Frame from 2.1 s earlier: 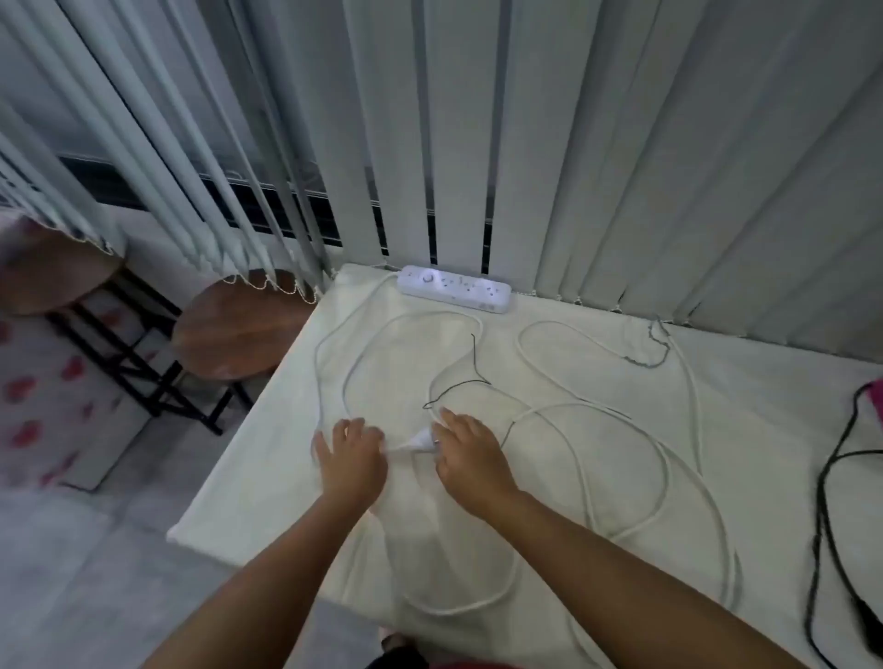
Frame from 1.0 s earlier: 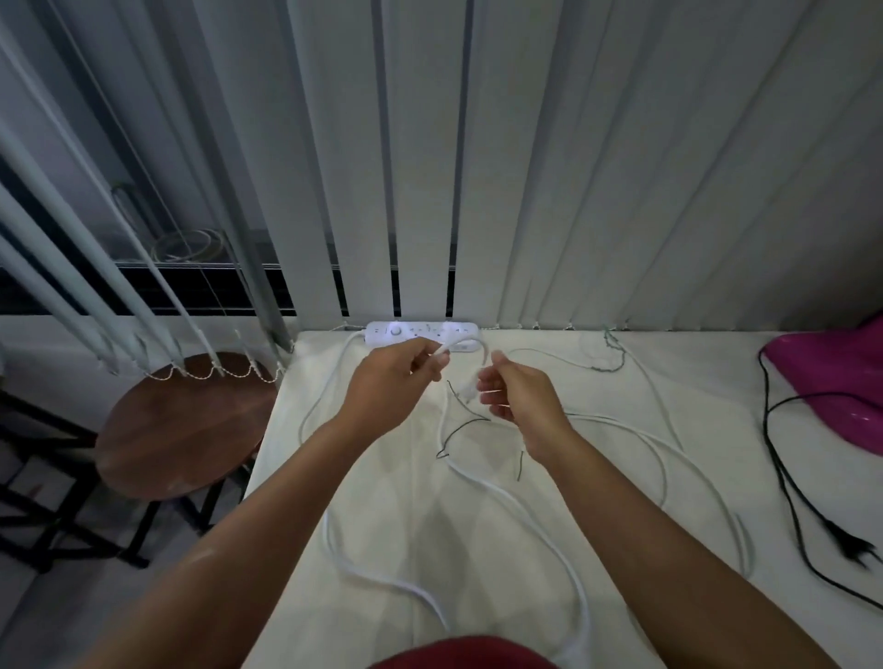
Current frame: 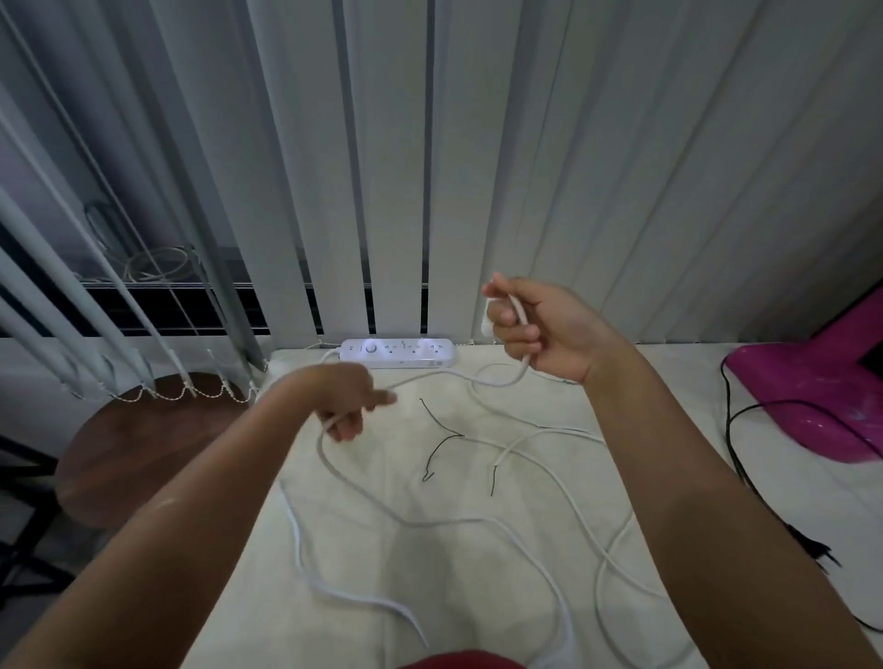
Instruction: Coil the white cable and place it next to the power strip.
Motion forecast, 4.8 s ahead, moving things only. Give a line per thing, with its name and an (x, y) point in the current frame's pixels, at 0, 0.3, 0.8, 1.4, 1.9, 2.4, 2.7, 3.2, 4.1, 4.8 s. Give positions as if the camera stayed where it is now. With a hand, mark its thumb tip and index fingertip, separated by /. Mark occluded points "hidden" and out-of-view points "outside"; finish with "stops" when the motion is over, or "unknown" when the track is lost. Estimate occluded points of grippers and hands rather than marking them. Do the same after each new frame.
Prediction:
white power strip cord with plug: (407, 521) (450, 483) (471, 499) (517, 541) (487, 413) (451, 399) (499, 408) (498, 419) (467, 402) (414, 415)
left hand: (395, 392)/(369, 412) (463, 339)/(469, 359) (448, 363)/(471, 383) (507, 512)/(496, 532) (429, 427)/(411, 444) (505, 355)/(501, 367) (491, 406)/(498, 421) (497, 440)/(464, 468) (357, 361)/(352, 362) (367, 398)/(377, 420)
right hand: (490, 281)/(489, 296) (479, 346)/(461, 357) (525, 329)/(507, 330) (525, 321)/(539, 327) (599, 299)/(610, 318) (493, 405)/(498, 420) (491, 371)/(476, 371) (520, 356)/(518, 362) (491, 416)/(502, 435) (425, 379)/(422, 386)

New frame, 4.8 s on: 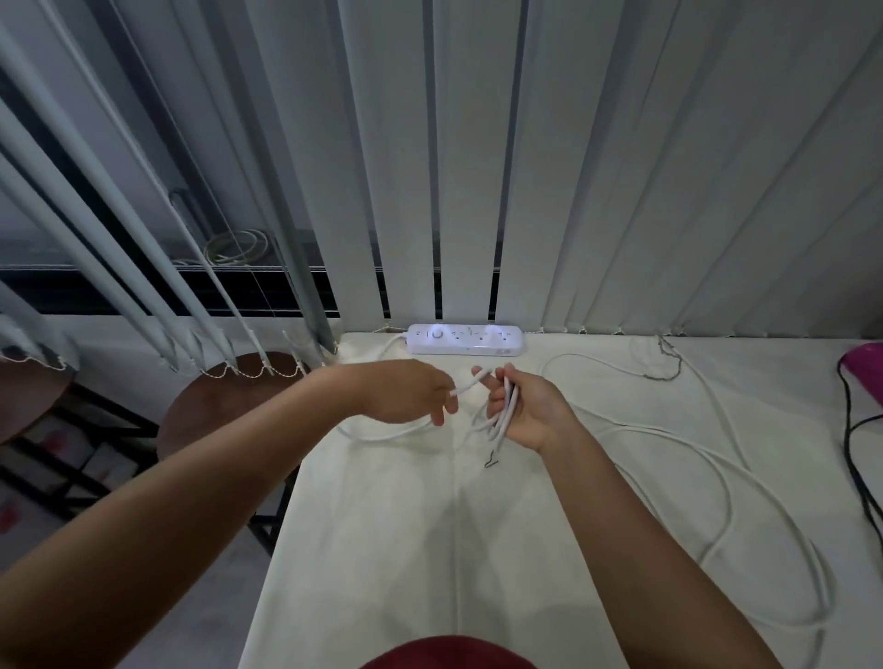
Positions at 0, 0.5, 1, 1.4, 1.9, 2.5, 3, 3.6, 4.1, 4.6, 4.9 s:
white power strip cord with plug: (490, 407) (483, 396) (471, 362) (473, 351) (443, 368) (423, 369) (429, 351) (422, 367) (419, 355) (422, 363) (428, 363)
left hand: (444, 388)/(453, 411) (476, 389)/(464, 401) (404, 414)/(398, 422) (389, 348)/(406, 358) (425, 323)/(412, 314) (394, 355)/(386, 339) (389, 364)/(378, 371) (400, 370)/(403, 393) (402, 336)/(432, 355) (407, 352)/(410, 360) (409, 352)/(414, 359)
right hand: (499, 369)/(498, 378) (494, 344)/(468, 371) (504, 304)/(497, 314) (482, 307)/(475, 327) (416, 403)/(424, 412) (406, 370)/(404, 381) (427, 335)/(417, 340) (439, 331)/(441, 348) (439, 332)/(446, 346) (459, 336)/(452, 353) (477, 363)/(482, 368)

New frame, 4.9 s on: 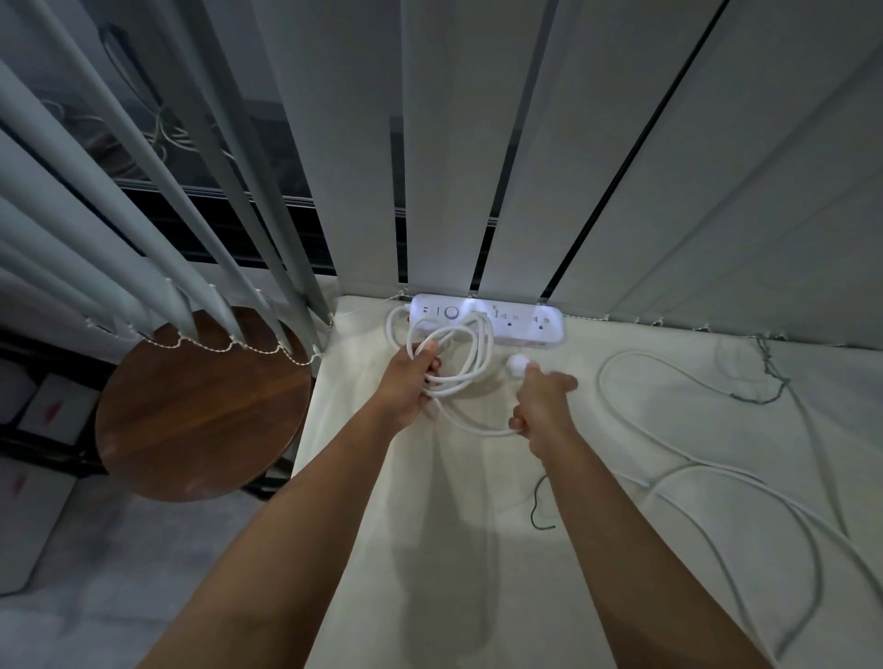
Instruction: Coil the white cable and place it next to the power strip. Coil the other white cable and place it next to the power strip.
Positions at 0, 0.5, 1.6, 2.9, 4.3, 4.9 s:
white power strip cord with plug: (458, 361) (459, 367) (455, 375) (456, 380) stops
left hand: (433, 343)/(440, 355) (433, 337)/(420, 354) (447, 349)/(438, 357) (442, 376)/(430, 339) (539, 467)/(547, 435) (613, 500)/(604, 495)
right hand: (526, 370)/(531, 375) (474, 340)/(470, 343) (485, 368)/(487, 335) (484, 376)/(496, 350) (633, 496)/(633, 455) (681, 504)/(665, 531)

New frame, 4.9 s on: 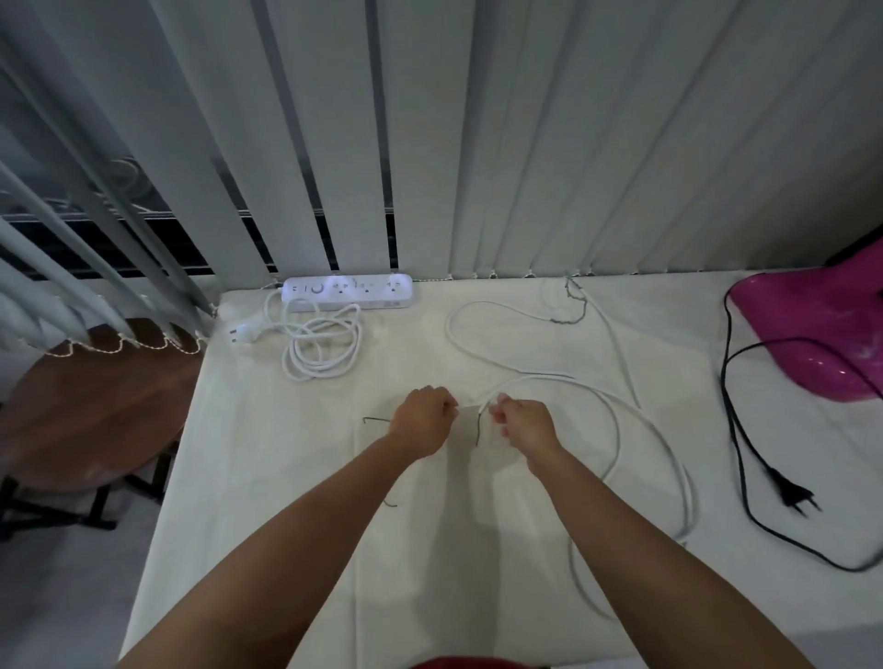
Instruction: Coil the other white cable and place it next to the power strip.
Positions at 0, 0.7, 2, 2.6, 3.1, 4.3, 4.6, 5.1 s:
white cable with exposed wire ends: (600, 400) (548, 444) (538, 429) (536, 403) (525, 398) (565, 301) (593, 283) (563, 353)
left hand: (452, 405)/(450, 407) (459, 429)/(475, 418) (546, 407)/(552, 414) (533, 371)/(538, 385) (575, 307)/(534, 370) (566, 335)/(559, 404) (554, 372)/(541, 399) (671, 362)/(671, 360)
right hand: (500, 396)/(489, 418) (493, 382)/(491, 370) (533, 340)/(512, 326) (569, 343)/(545, 354) (603, 329)/(588, 373) (839, 240)/(813, 244) outside (656, 299)/(648, 330)

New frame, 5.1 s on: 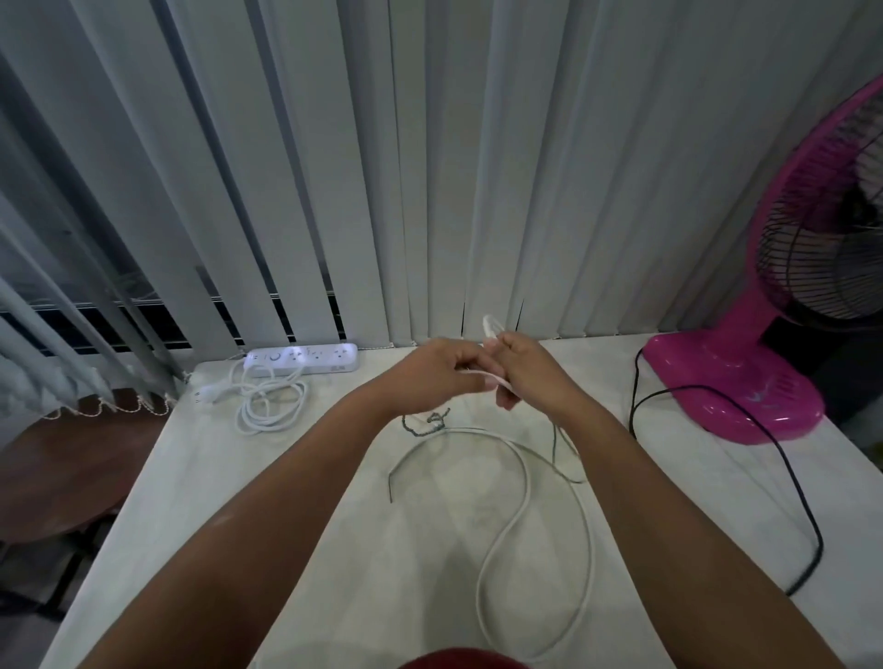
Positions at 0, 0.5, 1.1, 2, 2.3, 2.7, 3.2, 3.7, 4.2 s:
white cable with exposed wire ends: (504, 414) (474, 394) (549, 297) (484, 380) (480, 375) (514, 381) (493, 409) (503, 384) (512, 373)
left hand: (494, 382)/(495, 381) (418, 299)/(413, 354) (460, 370)/(445, 380) (481, 394)/(485, 408) (471, 394)/(469, 400) (464, 364)/(467, 380) (492, 348)/(460, 352) (500, 379)/(478, 348) (476, 363)/(482, 355)
right hand: (487, 337)/(486, 361) (486, 308)/(485, 341) (611, 240)/(598, 259) (469, 286)/(468, 315) (471, 296)/(477, 330) (545, 280)/(540, 316) (489, 350)/(488, 374) (530, 306)/(531, 339) (549, 299)/(539, 326)

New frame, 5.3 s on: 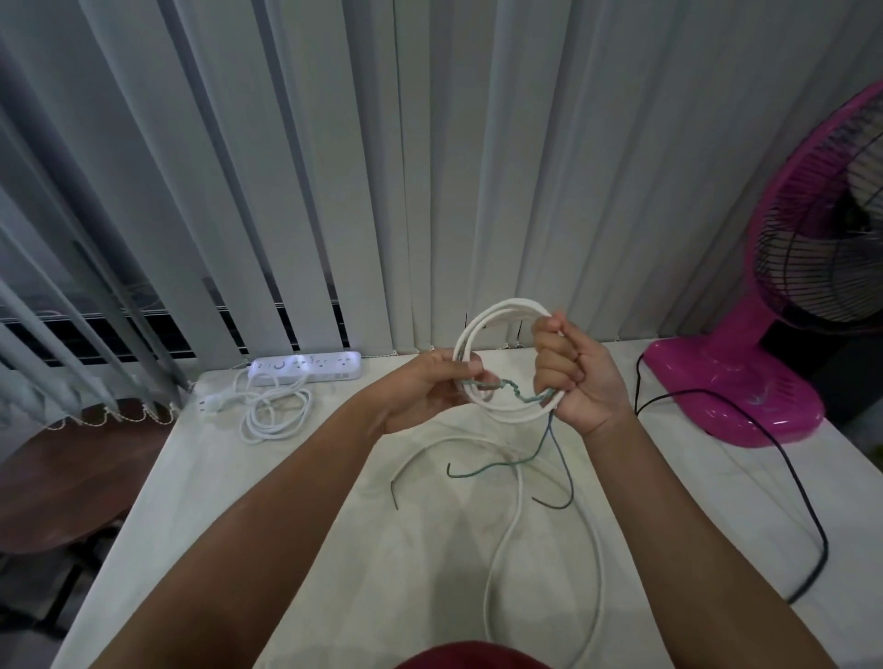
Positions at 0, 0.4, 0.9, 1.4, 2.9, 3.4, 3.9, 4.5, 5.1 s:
white cable with exposed wire ends: (506, 372) (497, 361) (540, 303) (587, 274) (498, 394) (597, 277) (537, 363) (490, 419) (627, 270)
left hand: (481, 368)/(487, 370) (471, 323)/(468, 345) (497, 410)/(495, 429) (550, 400)/(553, 419) (454, 308)/(447, 370) (469, 423)/(476, 446) (528, 402)/(525, 440) (457, 350)/(446, 365) (464, 403)/(469, 429)
right hand: (542, 320)/(540, 332) (542, 311)/(541, 327) (580, 274)/(583, 285) (646, 227)/(648, 244) (508, 307)/(519, 350) (678, 224)/(668, 249) (520, 313)/(523, 338) (487, 342)/(491, 391) (711, 228)/(694, 243)

